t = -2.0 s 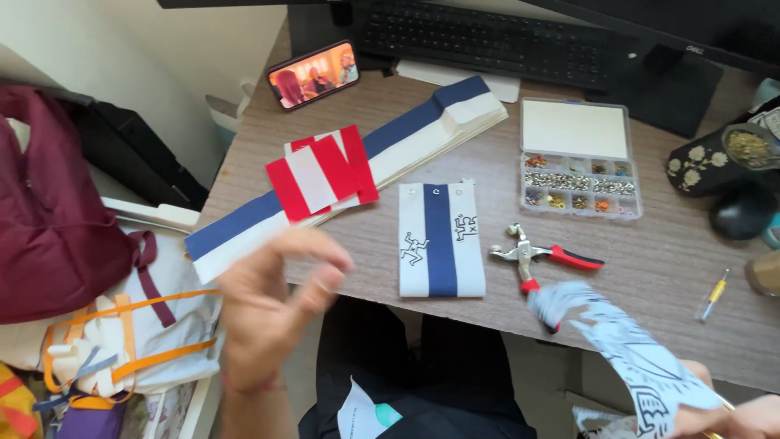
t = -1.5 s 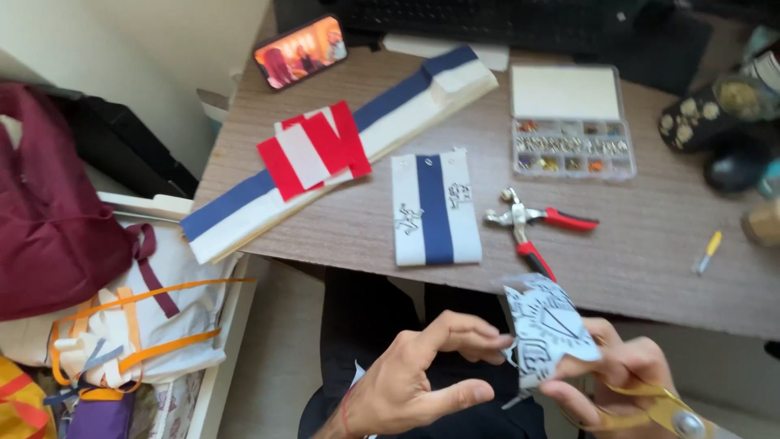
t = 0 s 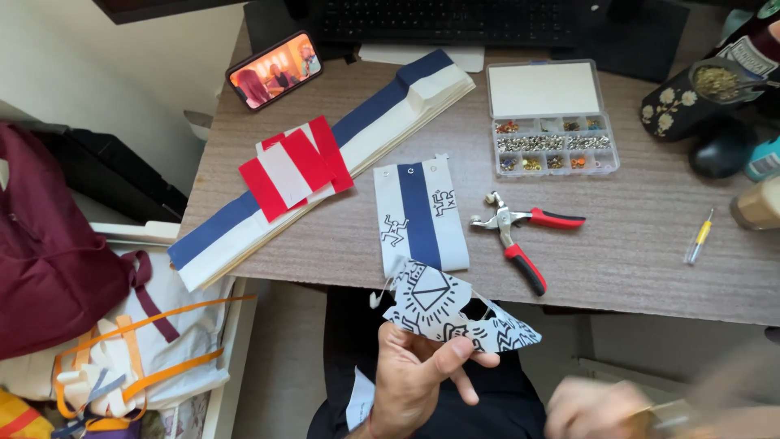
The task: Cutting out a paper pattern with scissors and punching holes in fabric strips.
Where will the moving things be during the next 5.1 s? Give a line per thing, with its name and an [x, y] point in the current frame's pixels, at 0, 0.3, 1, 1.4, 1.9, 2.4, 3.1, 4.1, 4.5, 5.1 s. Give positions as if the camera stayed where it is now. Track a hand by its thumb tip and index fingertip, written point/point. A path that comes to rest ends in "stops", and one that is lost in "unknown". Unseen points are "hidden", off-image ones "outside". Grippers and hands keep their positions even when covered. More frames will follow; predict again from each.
black-and-white patterned sheet: [441, 307] [461, 300] [458, 305] [461, 305] [458, 304] [453, 319] [463, 317] [447, 290] [463, 290] [635, 193]
gold-handled scissors: [676, 415] [511, 403] [519, 379] [519, 378] [508, 376] [504, 366] [503, 354] [508, 368] [516, 368] [600, 299]
left hand: [468, 340]/[470, 325] [496, 337]/[484, 342] [505, 339]/[496, 335] [506, 337]/[502, 334] [500, 328]/[493, 320] [488, 334]/[454, 307] [488, 329]/[461, 303] [469, 312]/[472, 288] [483, 327]/[475, 299] [635, 246]/[592, 248]
right hand: [612, 433]/outside [502, 425]/[501, 436] [500, 423]/[521, 414] [505, 429]/[520, 416] [495, 426]/[505, 412] [486, 410]/[491, 405] [491, 401]/[480, 399] [496, 379]/[514, 408] [503, 402]/[520, 411] [584, 350]/[577, 337]

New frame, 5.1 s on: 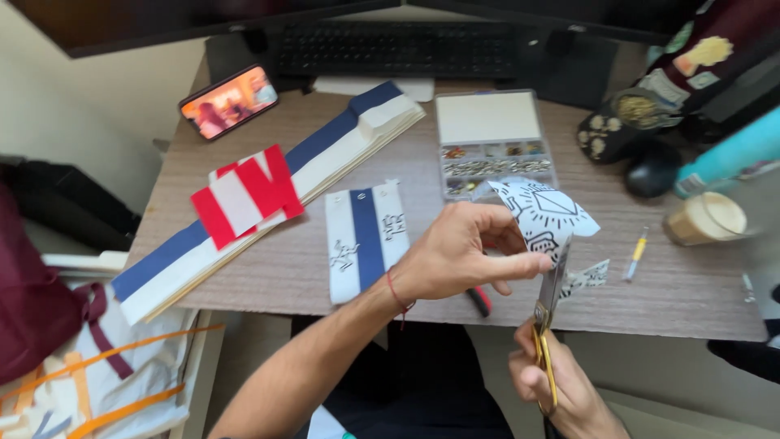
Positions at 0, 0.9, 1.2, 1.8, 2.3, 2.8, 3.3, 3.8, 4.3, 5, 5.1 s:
black-and-white patterned sheet: [546, 217] [575, 216] [570, 222] [567, 230] [566, 233] [577, 247] [601, 258] [598, 272] [599, 273] [599, 264] [592, 254]
gold-handled scissors: [544, 320] [561, 309] [560, 307] [553, 316] [551, 319] [552, 324] [556, 325] [553, 326] stops
left hand: [548, 268]/[514, 271] [582, 242]/[554, 253] [566, 249]/[544, 255] [557, 254]/[531, 253] [558, 263]/[534, 264] [552, 268]/[530, 262] [575, 242]/[565, 254] [563, 254]/[547, 260] [562, 257]/[553, 262] [569, 266]/[555, 274] [572, 266]/[557, 275]
right hand: [526, 371]/[526, 358] [554, 354]/[544, 351] [569, 360]/[547, 353] [553, 366]/[547, 362] [556, 369]/[534, 363] [548, 373]/[543, 368] [548, 371]/[546, 365] [556, 379]/[545, 369] [559, 382]/[545, 373] [554, 379]/[539, 369] [547, 378]/[534, 369]

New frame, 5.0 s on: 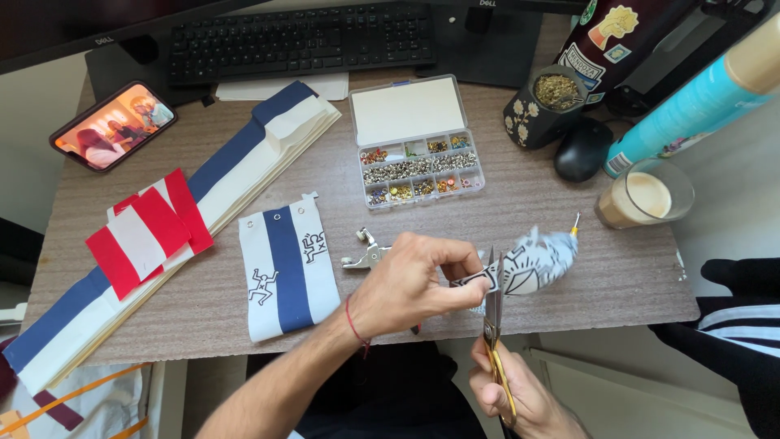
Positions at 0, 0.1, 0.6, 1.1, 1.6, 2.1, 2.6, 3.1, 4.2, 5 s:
black-and-white patterned sheet: [529, 266] [522, 255] [515, 265] [531, 278] [500, 251] [477, 268] [468, 264] stops
gold-handled scissors: [491, 332] [489, 333] [489, 333] [489, 325] [489, 303] [487, 303] [534, 275] [555, 259] [507, 253] [507, 253]
small rounded figure cutout: hidden hidden hidden hidden hidden [458, 251] [288, 208] [231, 250] [196, 261] [196, 261]
running figure cutout: [262, 287] [262, 287] [262, 287] [262, 287] [262, 287] [262, 287] [262, 287] [262, 287] [262, 287] [263, 313]
left hand: [484, 285]/[471, 294] [487, 284]/[474, 294] [481, 271]/[468, 290] [467, 270]/[447, 282] [467, 239]/[448, 254] [448, 244]/[431, 255] [290, 216]/[292, 210] [245, 255]/[218, 240] [261, 316]/[251, 297] [249, 342]/[230, 330]
right hand: [491, 392]/[485, 373] [484, 392]/[480, 374] [477, 386]/[479, 369] [473, 374]/[487, 368] [474, 346]/[479, 346] [476, 350]/[481, 351] [542, 328]/[546, 290] [566, 301]/[578, 272] [520, 268]/[525, 239] [280, 347]/[265, 316]

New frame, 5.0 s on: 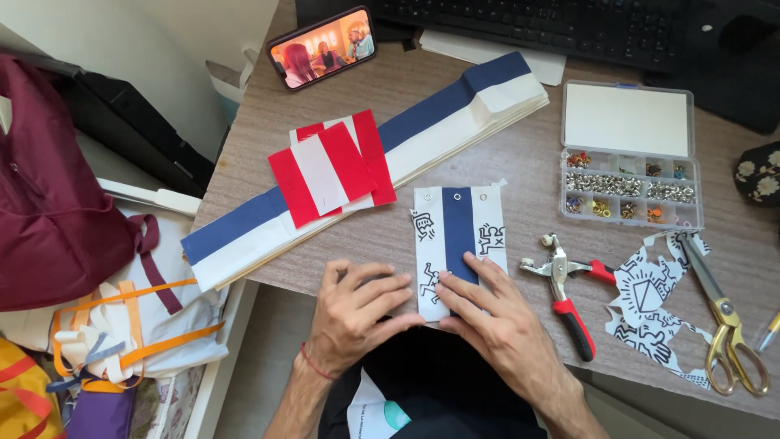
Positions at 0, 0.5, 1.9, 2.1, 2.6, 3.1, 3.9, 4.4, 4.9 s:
left hand: [427, 313]/[409, 294] [430, 312]/[417, 289] [422, 298]/[416, 290] [422, 298]/[417, 293] [430, 274]/[428, 235] [426, 274]/[427, 236] [429, 283]/[438, 230] [426, 306]/[427, 243] [434, 314]/[432, 247]
right hand: [444, 324]/[437, 289] [437, 322]/[435, 286] [448, 310]/[437, 284] [447, 312]/[432, 301] stops

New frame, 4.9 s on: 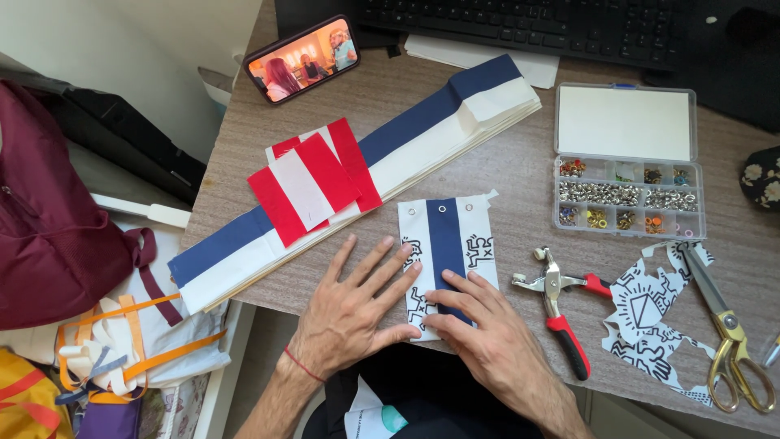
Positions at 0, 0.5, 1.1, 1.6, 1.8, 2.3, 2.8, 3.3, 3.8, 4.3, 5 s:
black-and-white patterned sheet: [646, 315] [646, 315] [646, 315] [646, 315] [646, 315] [646, 315] [656, 215] [771, 267] outside [749, 421] outside
left hand: [424, 334]/[422, 265] [426, 335]/[422, 267] [420, 329]/[414, 259] [394, 330]/[390, 272] [442, 356]/[434, 328] outside outside outside outside/[626, 381] outside/[659, 354] [589, 368]/[584, 305]
right hand: [437, 333]/[425, 323] [439, 334]/[427, 324] [473, 341]/[474, 331] outside [730, 380]/[746, 365] [653, 330]/[636, 261] [703, 243]/[705, 223] outside/[774, 236] outside outside/[775, 400] outside

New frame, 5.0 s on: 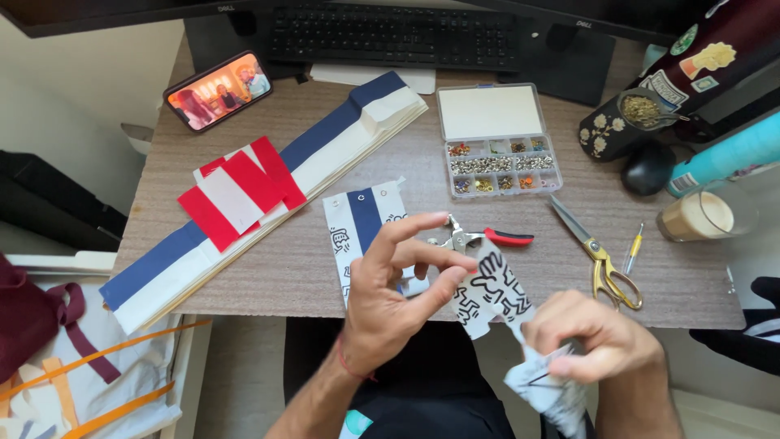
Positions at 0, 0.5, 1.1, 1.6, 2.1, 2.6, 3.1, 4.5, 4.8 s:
black-and-white patterned sheet: [512, 320] [492, 309] [488, 287] [505, 298] [482, 262] [486, 271] [487, 282] [466, 310] [477, 355]
left hand: [462, 267]/[445, 218] [467, 263]/[468, 231] [450, 234]/[458, 209] [493, 322]/[502, 293] [461, 270]/[477, 244] [475, 279]/[479, 246] [483, 288]/[474, 229] [481, 322]/[486, 322] [453, 347]/[444, 331]
right hand: [547, 369]/[557, 367] [499, 381]/[514, 378] [506, 335]/[509, 345] [536, 271]/[530, 279] [537, 300]/[507, 305] [496, 335]/[500, 340] [539, 304]/[504, 284] [491, 313]/[477, 300] [470, 378]/[474, 330]

